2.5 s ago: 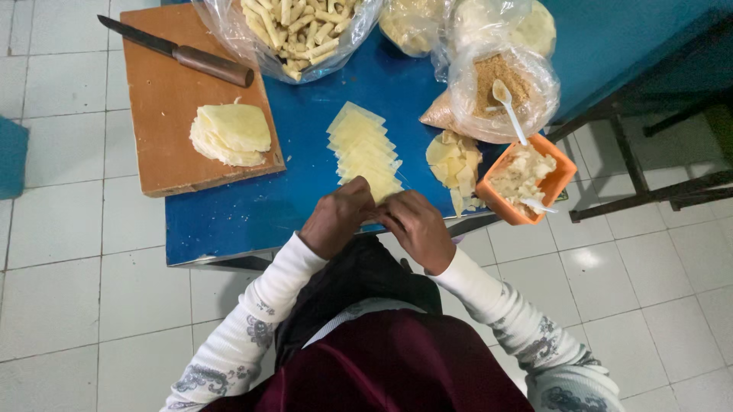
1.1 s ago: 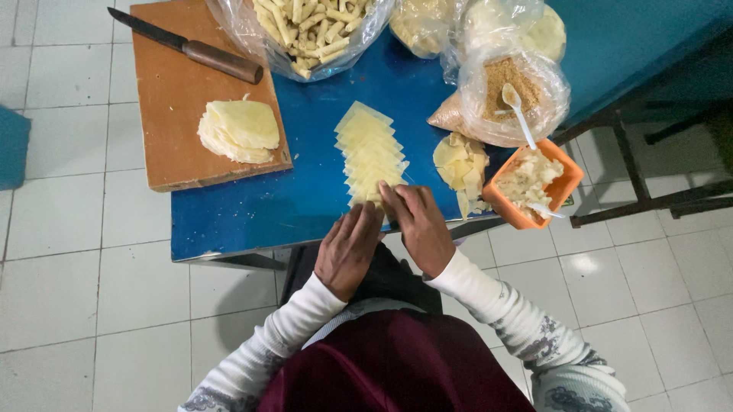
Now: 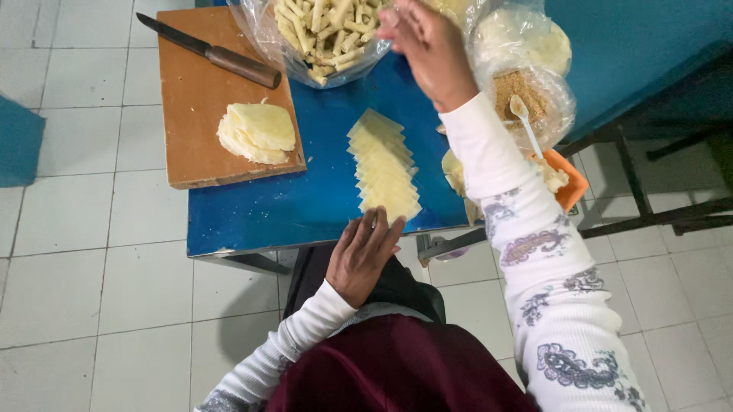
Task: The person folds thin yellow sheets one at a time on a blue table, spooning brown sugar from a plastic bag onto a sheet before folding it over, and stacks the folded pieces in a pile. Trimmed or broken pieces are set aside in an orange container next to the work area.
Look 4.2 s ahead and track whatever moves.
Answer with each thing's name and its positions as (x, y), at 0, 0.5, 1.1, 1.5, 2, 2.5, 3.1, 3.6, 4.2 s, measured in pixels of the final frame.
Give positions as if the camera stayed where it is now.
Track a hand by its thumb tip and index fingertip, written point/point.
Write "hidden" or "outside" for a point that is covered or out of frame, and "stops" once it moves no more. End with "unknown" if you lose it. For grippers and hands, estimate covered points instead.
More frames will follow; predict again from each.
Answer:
white plastic spoon: (526, 122) (523, 117) (523, 114) (533, 114) (427, 196) (405, 210) (409, 208) (415, 204) (512, 114)
left hand: (395, 247)/(400, 216) (385, 239)/(387, 213) (364, 217)/(358, 216) (365, 219)/(362, 218) (368, 218)/(360, 210) (375, 213)/(365, 195) stops
right hand: (380, 4)/outside (525, 136)/(542, 127) (533, 119)/(530, 113) (551, 127)/(545, 115) (449, 209)/(437, 200) (430, 215)/(420, 204) (429, 208)/(417, 202) (437, 204)/(429, 199) (522, 119)/(527, 106)

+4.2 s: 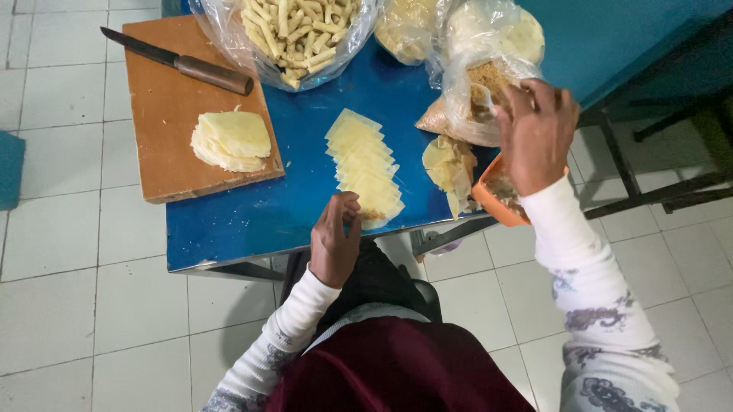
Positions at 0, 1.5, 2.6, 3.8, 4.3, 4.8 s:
thin yellow sheet: (377, 208) (375, 216) (374, 211) (368, 202) (361, 176) hidden
left hand: (361, 218)/(355, 199) (376, 238)/(370, 213) (369, 216)/(366, 211) (366, 225)/(363, 206) (372, 237)/(372, 210) (373, 238)/(379, 211)
right hand: (500, 110)/(504, 96) (389, 214)/(387, 206) (381, 218)/(380, 211) (392, 208)/(369, 179) (357, 177)/(343, 139) (462, 33)/(459, 30)

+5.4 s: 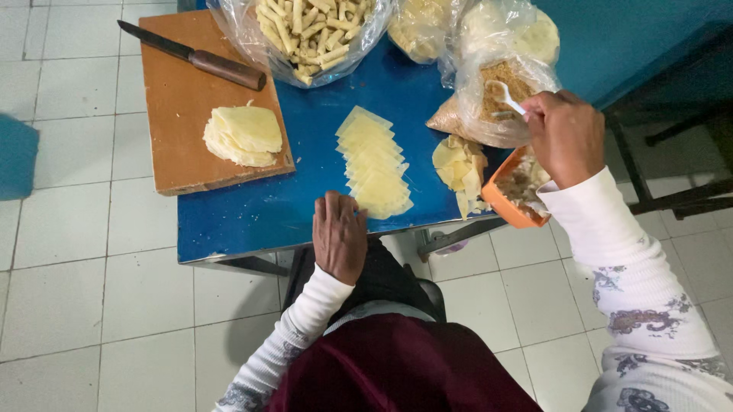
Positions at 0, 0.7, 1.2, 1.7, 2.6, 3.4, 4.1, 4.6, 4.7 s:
white plastic spoon: (511, 102) (491, 128) (400, 202) (407, 202) (507, 111) stops
left hand: (363, 214)/(353, 209) (361, 209)/(359, 205) (362, 206)/(364, 197) (361, 205)/(363, 195) (359, 206)/(361, 197) (359, 208)/(365, 195) (376, 212)/(375, 202) stops
right hand: (528, 116)/(525, 109) (522, 153)/(511, 141) (426, 212)/(420, 203) (448, 215)/(436, 202) (408, 207)/(413, 195) (397, 214)/(391, 201) (395, 197)/(391, 193) (385, 207)/(383, 195) (384, 206)/(383, 195)

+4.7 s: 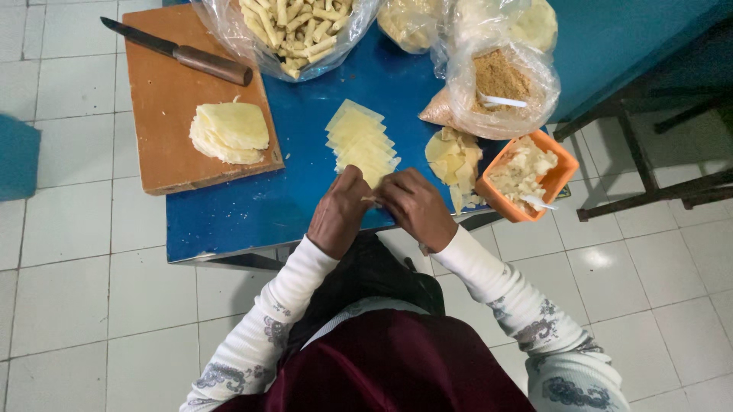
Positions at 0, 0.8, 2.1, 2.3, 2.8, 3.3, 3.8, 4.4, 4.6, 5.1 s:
white plastic spoon: (500, 101) (500, 101) (500, 101) (500, 101) (500, 101) (500, 101) (497, 101) (504, 104) (516, 100) (414, 165)
orange plastic container: (527, 175) (527, 175) (527, 175) (527, 175) (525, 175) (544, 161) (533, 159) stops
left hand: (369, 203)/(366, 197) (367, 192)/(363, 184) (383, 222)/(381, 190) (379, 221)/(380, 191) (371, 219)/(374, 191) (372, 219)/(374, 193) (353, 203)/(338, 191) (351, 201)/(346, 200) (350, 205)/(340, 195) (352, 200)/(348, 198)
right hand: (380, 201)/(378, 190) (378, 193)/(380, 183) outside (609, 80)/(597, 60) (571, 158)/(571, 152) (593, 146)/(594, 144) (514, 106)/(518, 102) (536, 112)/(537, 108) (550, 111)/(550, 107) (454, 168)/(451, 164)

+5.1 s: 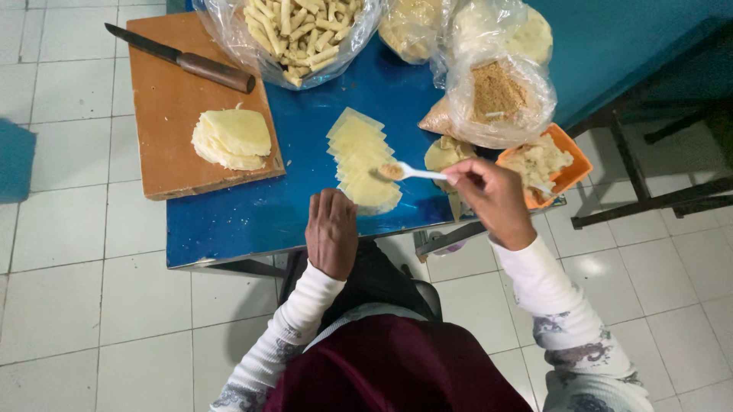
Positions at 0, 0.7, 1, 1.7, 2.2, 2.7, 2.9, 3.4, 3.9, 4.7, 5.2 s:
white plastic spoon: (413, 173) (397, 193) (396, 196) (500, 112) (509, 122) stops
left hand: (351, 207)/(347, 204) (352, 212)/(354, 198) (352, 209)/(353, 202) (357, 205)/(356, 199) (357, 204)/(356, 204) (359, 205)/(356, 206) (359, 203)/(356, 205) (363, 200)/(360, 201) (376, 221)/(370, 200) (363, 197)/(365, 197) (368, 196)/(366, 196)
right hand: (453, 176)/(449, 171) (433, 193)/(429, 187) (431, 198)/(426, 192) (514, 118)/(518, 110) (400, 197)/(406, 191) (398, 194)/(405, 188) (397, 194)/(407, 191) (393, 195)/(393, 188) (392, 205)/(388, 197) (383, 204)/(379, 193) (379, 201)/(380, 193)

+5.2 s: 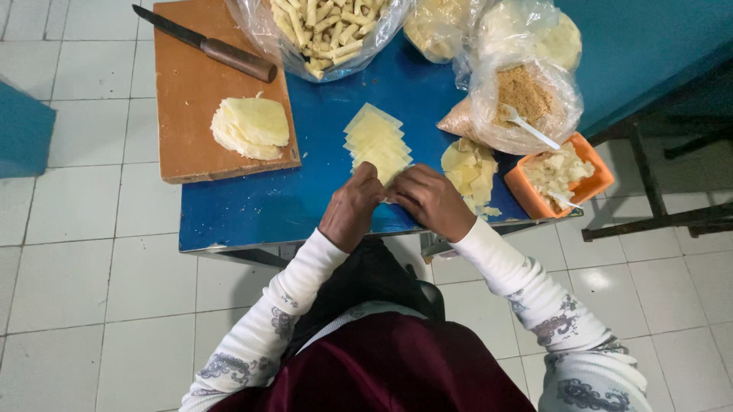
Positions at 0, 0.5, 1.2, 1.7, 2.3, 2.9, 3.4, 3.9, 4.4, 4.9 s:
white plastic spoon: (530, 128) (530, 128) (530, 128) (530, 128) (532, 123) (533, 118) (533, 120) (405, 183) (399, 189) (424, 176)
thin yellow sheet: (386, 195) (387, 193) (385, 188) (381, 169) hidden hidden hidden hidden hidden hidden
left hand: (379, 193)/(378, 194) (381, 192)/(377, 192) (377, 213)/(374, 192) (390, 226)/(386, 196) (393, 226)/(393, 200) (364, 195)/(352, 186) (359, 191)/(355, 188) (365, 191)/(356, 191) (364, 187)/(361, 168) (368, 181)/(366, 165)
right hand: (391, 199)/(392, 191) (392, 196)/(392, 187) (402, 195)/(380, 168) (386, 174)/(366, 140) (499, 47)/(487, 31) (555, 134)/(553, 129) (560, 136)/(558, 129) (429, 188)/(425, 183) (435, 198)/(425, 189) (455, 187)/(454, 180)

